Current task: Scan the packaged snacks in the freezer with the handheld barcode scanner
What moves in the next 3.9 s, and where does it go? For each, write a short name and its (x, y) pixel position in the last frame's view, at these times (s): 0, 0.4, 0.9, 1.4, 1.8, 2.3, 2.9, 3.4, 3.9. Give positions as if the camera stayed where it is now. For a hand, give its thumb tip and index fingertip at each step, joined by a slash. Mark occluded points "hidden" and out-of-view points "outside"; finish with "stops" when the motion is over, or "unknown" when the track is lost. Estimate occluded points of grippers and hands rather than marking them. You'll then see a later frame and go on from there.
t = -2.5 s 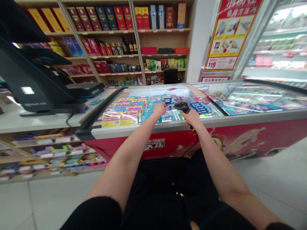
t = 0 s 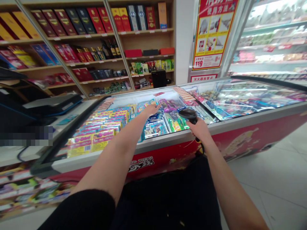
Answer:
black handheld barcode scanner: (189, 114) (183, 116) (177, 117) (173, 117) (172, 117) (172, 117) (171, 117) (176, 116) (205, 110)
dark blue snack packet: (157, 109) (159, 113) (154, 116) (155, 118) (155, 118) (156, 117) (156, 117) (160, 117) (194, 120)
left hand: (161, 105)/(157, 107) (162, 110)/(157, 113) (155, 120)/(152, 115) (153, 122)/(152, 120) (153, 119)/(151, 119) (154, 118)/(152, 117) (153, 117)/(152, 117) (159, 117)/(157, 117) (194, 123)/(190, 121)
right hand: (187, 122)/(189, 122) (181, 123)/(183, 123) (175, 124)/(178, 123) (171, 124)/(175, 123) (170, 124)/(174, 123) (171, 125)/(174, 125) (171, 125)/(174, 126) (176, 124)/(179, 123) (202, 118)/(202, 119)

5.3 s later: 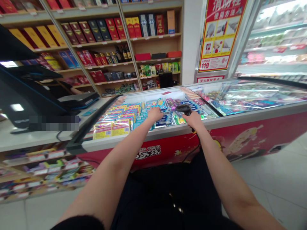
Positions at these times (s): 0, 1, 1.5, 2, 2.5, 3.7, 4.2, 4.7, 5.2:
black handheld barcode scanner: (184, 109) (178, 109) (179, 109) (179, 108) (191, 107) (206, 107) (193, 107) (186, 107) (179, 109)
dark blue snack packet: (163, 114) (165, 110) (166, 108) (166, 109) (176, 109) (192, 109) hidden hidden hidden
left hand: (161, 113)/(160, 111) (163, 111)/(161, 111) (164, 110)/(162, 110) (165, 110)/(162, 110) (175, 112)/(173, 111) (188, 107)/(186, 107) (162, 110)/(163, 108) (162, 110)/(160, 108) (161, 114)/(160, 115)
right hand: (183, 115)/(185, 116) (177, 115)/(180, 115) (178, 115)/(181, 117) (178, 115)/(181, 117) (190, 114)/(191, 116) (202, 113)/(204, 114) (191, 114)/(193, 115) (184, 113)/(187, 114) (178, 115)/(181, 115)

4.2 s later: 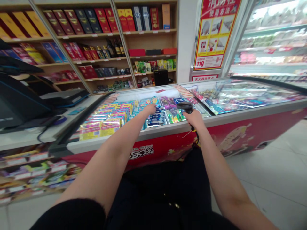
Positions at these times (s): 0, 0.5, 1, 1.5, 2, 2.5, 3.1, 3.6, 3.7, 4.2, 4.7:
black handheld barcode scanner: (186, 107) (179, 106) (172, 108) (170, 110) (171, 110) (172, 110) (184, 108) (206, 107) (207, 108) (203, 109) (187, 107)
dark blue snack packet: (158, 108) (156, 109) (155, 112) (156, 112) (157, 110) (158, 109) (169, 109) (190, 113) (192, 112) (190, 111) hidden
left hand: (155, 109)/(156, 107) (155, 109)/(154, 107) (153, 113)/(153, 114) (153, 113)/(153, 113) (153, 111)/(153, 112) (154, 110)/(154, 111) (166, 110)/(165, 111) (188, 115)/(187, 113) (189, 115)/(187, 113) (189, 112)/(186, 111) (154, 109)/(154, 109)
right hand: (184, 113)/(185, 114) (177, 113)/(180, 113) (171, 114)/(174, 115) (169, 116)/(172, 117) (170, 116)/(173, 118) (171, 116)/(173, 119) (182, 115)/(184, 116) (202, 113)/(203, 115) (203, 114)/(204, 116) (199, 115)/(201, 116) (185, 114)/(187, 115)

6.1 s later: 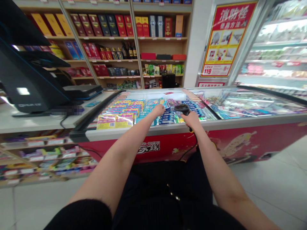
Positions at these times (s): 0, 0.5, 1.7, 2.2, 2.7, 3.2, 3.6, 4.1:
black handheld barcode scanner: (182, 109) (182, 109) (215, 108) (213, 110) (201, 110) (182, 110) stops
dark blue snack packet: (167, 110) (167, 109) (198, 116) (199, 116) hidden hidden hidden hidden
left hand: (164, 110)/(164, 112) (164, 109)/(164, 111) (195, 118)/(195, 115) (197, 117)/(195, 114) (174, 108)/(174, 107) (164, 113)/(163, 114) (163, 112)/(164, 113) (163, 108)/(163, 111)
right hand: (181, 115)/(184, 116) (182, 116)/(184, 118) (210, 114)/(211, 116) (209, 116)/(211, 118) (199, 115)/(199, 116) (180, 115)/(182, 116) (178, 116)/(180, 117) (181, 115)/(183, 117)

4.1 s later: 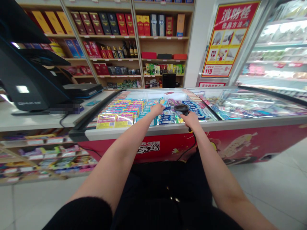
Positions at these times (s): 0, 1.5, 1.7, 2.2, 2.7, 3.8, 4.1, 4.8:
black handheld barcode scanner: (182, 109) (213, 111) (211, 111) (197, 109) (182, 110) (184, 110) stops
dark blue snack packet: (167, 109) (192, 106) (192, 106) hidden hidden hidden hidden hidden
dark blue snack packet: hidden hidden hidden hidden (167, 118) (169, 110) stops
left hand: (163, 108)/(163, 111) (191, 107)/(190, 107) (191, 107)/(189, 106) (177, 110)/(175, 108) (167, 125)/(167, 115) (166, 111)/(165, 112) stops
right hand: (181, 115)/(183, 117) (209, 116)/(210, 118) (207, 117)/(209, 119) (195, 115)/(195, 117) (180, 116)/(183, 116) (182, 116)/(184, 117) stops

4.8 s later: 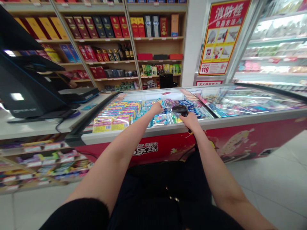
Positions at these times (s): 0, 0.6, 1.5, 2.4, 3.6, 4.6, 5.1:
black handheld barcode scanner: (180, 111) (180, 111) (210, 108) (200, 109) (178, 112) (180, 111) (182, 111)
dark blue snack packet: (166, 110) (167, 110) (193, 105) (185, 104) hidden hidden hidden
left hand: (162, 111)/(162, 111) (163, 111)/(163, 111) (192, 107)/(191, 106) (182, 107)/(181, 105) (162, 117)/(163, 115) (164, 112)/(163, 111) (168, 111)/(167, 109)
right hand: (180, 116)/(181, 117) (179, 117)/(181, 118) (207, 114)/(208, 116) (197, 115)/(198, 117) (176, 119)/(178, 120) (179, 118)/(180, 119) (182, 118)/(184, 119)

